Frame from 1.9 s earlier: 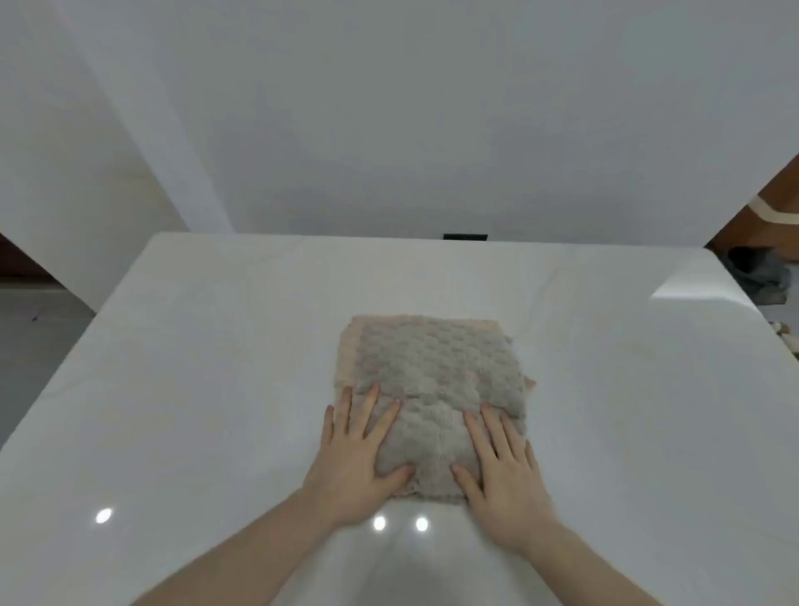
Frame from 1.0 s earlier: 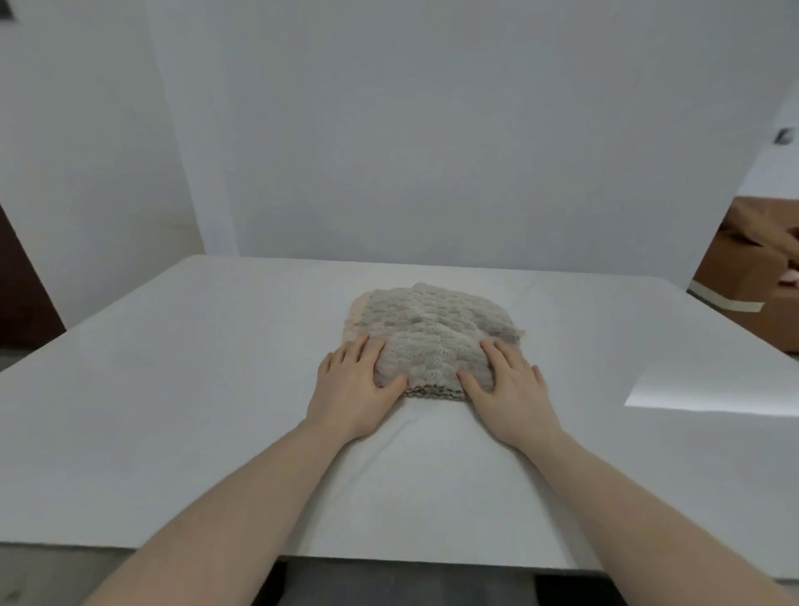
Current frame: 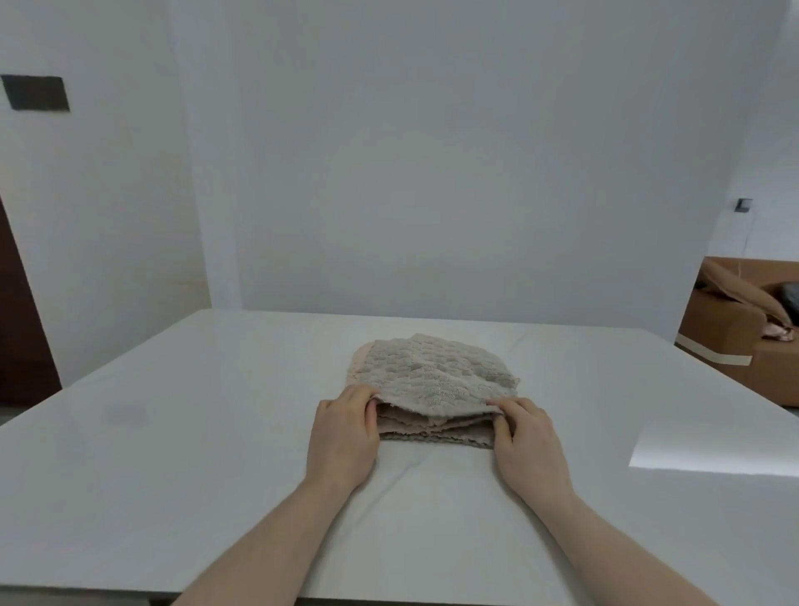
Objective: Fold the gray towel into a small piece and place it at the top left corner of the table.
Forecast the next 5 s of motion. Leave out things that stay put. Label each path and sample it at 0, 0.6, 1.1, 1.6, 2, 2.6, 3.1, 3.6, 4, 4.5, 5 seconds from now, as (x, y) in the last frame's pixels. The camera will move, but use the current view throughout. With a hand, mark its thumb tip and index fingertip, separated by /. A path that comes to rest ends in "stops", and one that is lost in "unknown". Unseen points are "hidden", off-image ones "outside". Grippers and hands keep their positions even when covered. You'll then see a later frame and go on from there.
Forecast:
gray textured towel: (437, 377) (438, 380) (437, 360) (391, 434) (391, 484) (390, 462) (386, 484) (386, 507) (386, 516) (390, 524) (400, 503)
left hand: (366, 400)/(379, 401) (365, 413)/(379, 401) (331, 315)/(334, 322) (259, 243)/(254, 277) (292, 343)/(295, 367) (303, 345)/(306, 363) (279, 413)/(290, 415) (273, 501)/(271, 508) (277, 541)/(260, 546) (280, 555)/(274, 532) (406, 508)/(397, 455)
right hand: (500, 417)/(487, 403) (521, 421)/(504, 400) (561, 344)/(539, 336) (513, 289)/(514, 302) (477, 369)/(482, 380) (468, 370)/(464, 374) (474, 424)/(475, 428) (495, 528)/(490, 535) (503, 577)/(501, 578) (493, 590)/outside (425, 493)/(430, 451)

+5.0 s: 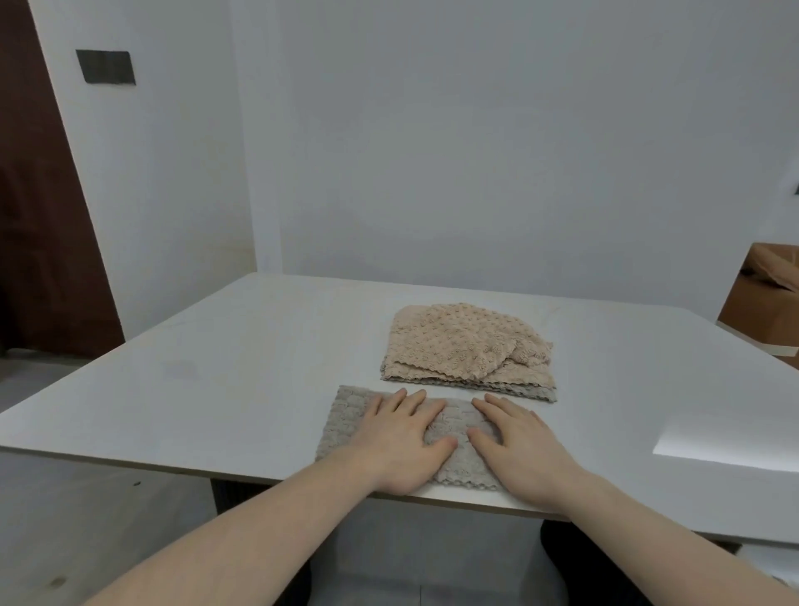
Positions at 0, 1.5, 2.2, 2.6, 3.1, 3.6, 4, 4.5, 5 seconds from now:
gray textured towel: (443, 437) (432, 430) (390, 424) (373, 428) (370, 418) (368, 419) (375, 422) stops
left hand: (455, 433)/(444, 394) (353, 410)/(348, 377) (334, 402)/(349, 389) (343, 381)/(347, 410) (339, 396)/(321, 418) (350, 403)/(352, 373) (363, 421)/(360, 379) (349, 410)/(350, 378) (346, 411)/(346, 387)
right hand: (470, 423)/(473, 392) (510, 417)/(521, 420) (411, 350)/(428, 332) (354, 369)/(373, 348) (397, 405)/(396, 378) (389, 413)/(393, 381) (396, 417)/(397, 378) (400, 418)/(415, 381) (405, 420)/(413, 375)

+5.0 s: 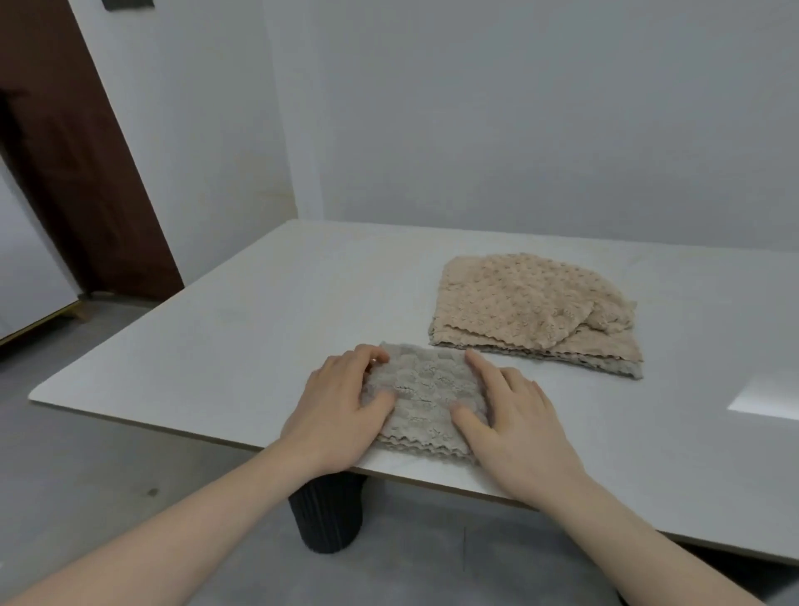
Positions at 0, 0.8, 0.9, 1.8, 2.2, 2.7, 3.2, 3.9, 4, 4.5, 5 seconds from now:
gray textured towel: (424, 399) (424, 423) (430, 404) (296, 193) (180, 198) (201, 193) (209, 204) (220, 214) (221, 217) (300, 217) (362, 225)
left hand: (391, 388)/(390, 359) (389, 403)/(412, 378) (385, 368)/(414, 348) (246, 114)/(259, 186) (105, 133)/(150, 169) (134, 148)/(152, 127) (159, 165)/(179, 150) (158, 176)/(202, 172) (160, 178)/(203, 174) (255, 183)/(288, 186) (319, 199)/(347, 202)
right hand: (458, 402)/(468, 348) (460, 402)/(446, 371) (479, 363)/(447, 341) (303, 96)/(294, 68) (167, 108)/(175, 87) (186, 131)/(215, 119) (188, 160)/(218, 139) (182, 156)/(217, 149) (184, 164)/(213, 156) (264, 183)/(301, 180) (331, 212)/(352, 206)

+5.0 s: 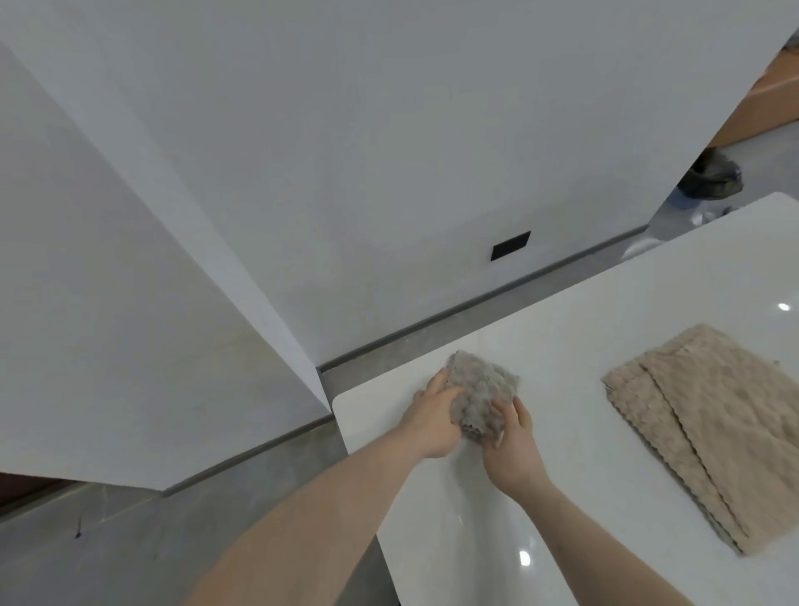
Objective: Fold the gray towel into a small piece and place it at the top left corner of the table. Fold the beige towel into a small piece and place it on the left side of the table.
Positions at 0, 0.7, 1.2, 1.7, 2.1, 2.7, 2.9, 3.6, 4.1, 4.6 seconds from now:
beige textured towel: (727, 431) (727, 431) (727, 431) (727, 431) (727, 431) (727, 431) (727, 431) (727, 431) (727, 431) (744, 426)
left hand: (451, 421)/(463, 387) (459, 508)/(469, 461) outside outside outside outside outside outside outside outside/(788, 529)
right hand: (494, 440)/(491, 401) (519, 525)/(512, 471) outside outside outside outside outside outside outside outside

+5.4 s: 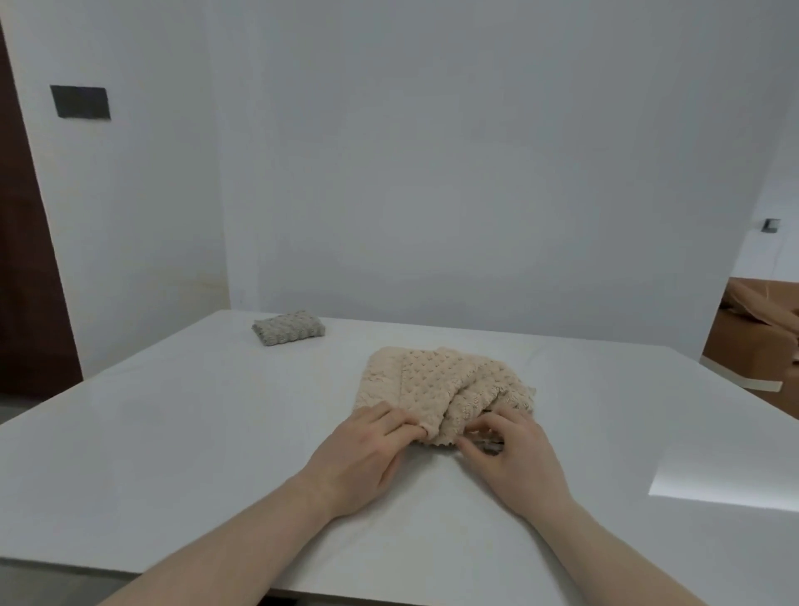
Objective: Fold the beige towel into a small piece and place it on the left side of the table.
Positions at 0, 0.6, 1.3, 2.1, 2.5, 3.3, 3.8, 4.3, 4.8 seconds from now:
beige textured towel: (456, 394) (456, 392) (456, 395) (449, 411) (448, 405) (430, 488) (442, 466) (444, 469) (443, 488)
left hand: (402, 444)/(423, 433) (405, 433)/(415, 424) (409, 432)/(418, 430) (400, 422)/(400, 439) (379, 273)/(375, 301) (333, 358)/(321, 380) (348, 346)/(358, 358) (334, 411)/(345, 428) (335, 517)/(347, 503)
right hand: (457, 439)/(469, 435) (455, 447)/(472, 440) (441, 458)/(452, 432) (502, 426)/(499, 444) (535, 400)/(544, 393) (556, 410)/(529, 407) (548, 376)/(516, 364) (548, 433)/(525, 432) (561, 528)/(538, 531)

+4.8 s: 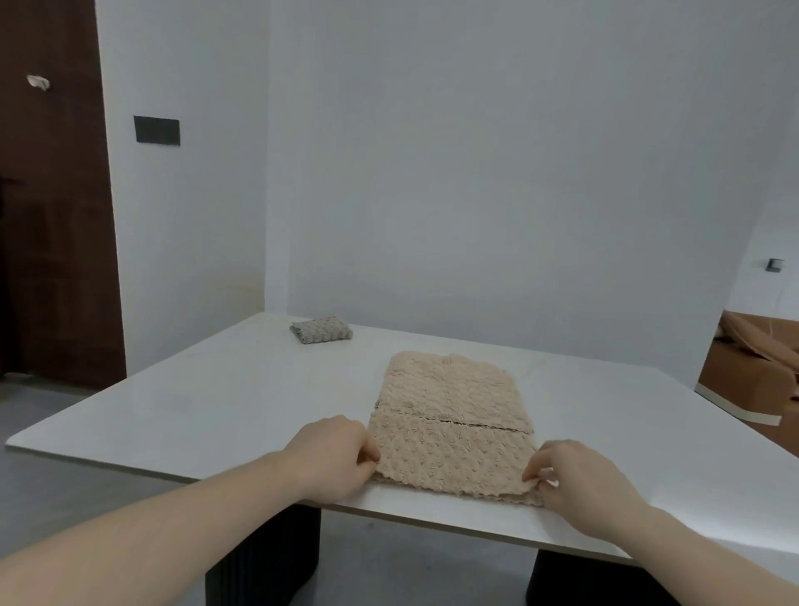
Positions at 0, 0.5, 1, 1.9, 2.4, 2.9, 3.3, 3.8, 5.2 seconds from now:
beige textured towel: (452, 457) (452, 458) (461, 460) (463, 452) (451, 451) (453, 451) (452, 449) (423, 440) (412, 443)
left hand: (376, 455)/(383, 451) (376, 466)/(374, 469) (447, 443)/(447, 412) (455, 440)/(438, 410) (412, 437)/(397, 409) (411, 435)/(396, 408) (384, 422)/(390, 406) (379, 414)/(388, 422) (406, 433)/(402, 406)
right hand: (540, 480)/(524, 482) (530, 486)/(524, 490) (488, 438)/(492, 409) (484, 440)/(493, 416) (507, 431)/(512, 419) (522, 441)/(520, 446) (517, 415)/(532, 413) (428, 379)/(448, 366) (423, 445)/(431, 412)

